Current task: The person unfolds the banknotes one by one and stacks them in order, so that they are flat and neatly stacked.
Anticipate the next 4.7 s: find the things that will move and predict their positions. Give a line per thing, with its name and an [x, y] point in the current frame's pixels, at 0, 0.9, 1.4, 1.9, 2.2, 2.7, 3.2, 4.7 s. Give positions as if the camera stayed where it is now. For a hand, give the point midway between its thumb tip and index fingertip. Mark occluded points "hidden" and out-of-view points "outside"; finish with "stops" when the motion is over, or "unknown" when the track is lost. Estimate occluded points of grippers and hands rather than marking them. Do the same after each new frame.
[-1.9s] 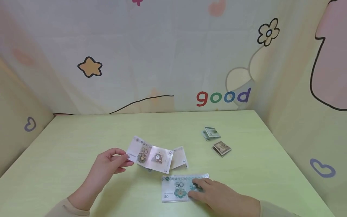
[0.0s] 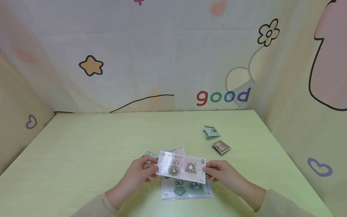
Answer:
pink 20 banknote: [182, 167] [185, 173] [188, 179] [187, 184] [187, 185] [187, 185] [188, 185] [185, 187]
left hand: [162, 161] [167, 167] [168, 172] [169, 176] [170, 175] [172, 179] [169, 180] [183, 159]
right hand: [202, 166] [206, 167] [207, 172] [208, 177] [208, 179] [208, 179] [205, 176] [194, 187]

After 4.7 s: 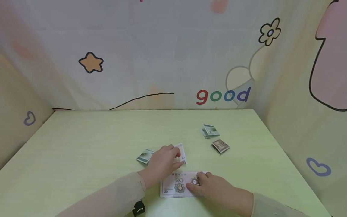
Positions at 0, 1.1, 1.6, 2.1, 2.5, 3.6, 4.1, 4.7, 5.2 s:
pink 20 banknote: [180, 154] [177, 156] [173, 154] [174, 156] [173, 157] [183, 166] [186, 177] [187, 181] [187, 183]
left hand: [182, 158] [170, 142] [158, 146] [159, 151] [158, 153] [164, 167] [167, 168] [171, 180] [172, 183]
right hand: [193, 185] [190, 191] [190, 189] [190, 189] [190, 183] [204, 164] [205, 169] [205, 171] [202, 171]

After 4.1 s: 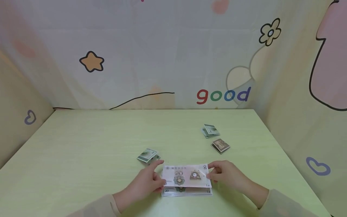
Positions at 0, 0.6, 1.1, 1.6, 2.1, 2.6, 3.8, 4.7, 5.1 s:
pink 20 banknote: [187, 176] [187, 180] [187, 181] [188, 182] [185, 183] [187, 185] stops
green 2 banknote: [149, 157] [149, 157] [149, 157] [149, 157] [149, 157] [153, 157] [154, 149] [169, 158] [174, 159]
left hand: [167, 167] [171, 179] [173, 182] [171, 183] [171, 182] [157, 156] [144, 146] [156, 155] [160, 156]
right hand: [205, 169] [205, 170] [202, 170] [204, 176] [191, 188] [191, 190] [189, 193] [189, 181] [191, 166]

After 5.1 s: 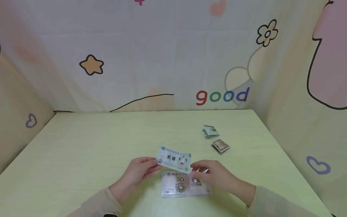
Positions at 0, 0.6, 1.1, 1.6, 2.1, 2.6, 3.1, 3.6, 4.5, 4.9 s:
green 2 banknote: [174, 160] [182, 163] [186, 169] [188, 179] [187, 182] [187, 182] [187, 182] [187, 181] [183, 181] [183, 181]
left hand: [160, 157] [166, 161] [168, 173] [169, 184] [168, 187] [167, 187] [168, 185] [172, 185] [176, 192] [176, 192]
right hand: [191, 167] [198, 161] [204, 166] [206, 172] [205, 177] [204, 180] [201, 178] [204, 178] [212, 134] [208, 132]

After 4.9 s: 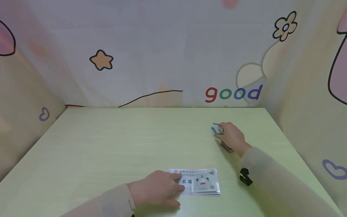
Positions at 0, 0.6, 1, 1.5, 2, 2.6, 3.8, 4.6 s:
green 2 banknote: [216, 130] [217, 130] [215, 134] [216, 132] [215, 144] [202, 173] [194, 169] [195, 180]
left hand: [184, 191] [184, 190] [184, 188] [185, 186] [189, 169] [189, 149] [177, 159] [176, 175]
right hand: [216, 130] [219, 127] [223, 122] [227, 120] [221, 127] [199, 147] [209, 160] [208, 169]

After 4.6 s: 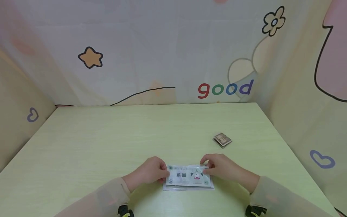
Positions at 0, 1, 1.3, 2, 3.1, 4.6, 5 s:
brown banknote: [222, 140] [222, 140] [222, 140] [222, 140] [220, 140] [192, 169] [191, 166]
left hand: [170, 172] [171, 168] [173, 172] [185, 192] [185, 195] [183, 152] [178, 155]
right hand: [201, 165] [201, 167] [202, 169] [209, 149] [224, 134] [191, 156] [199, 157]

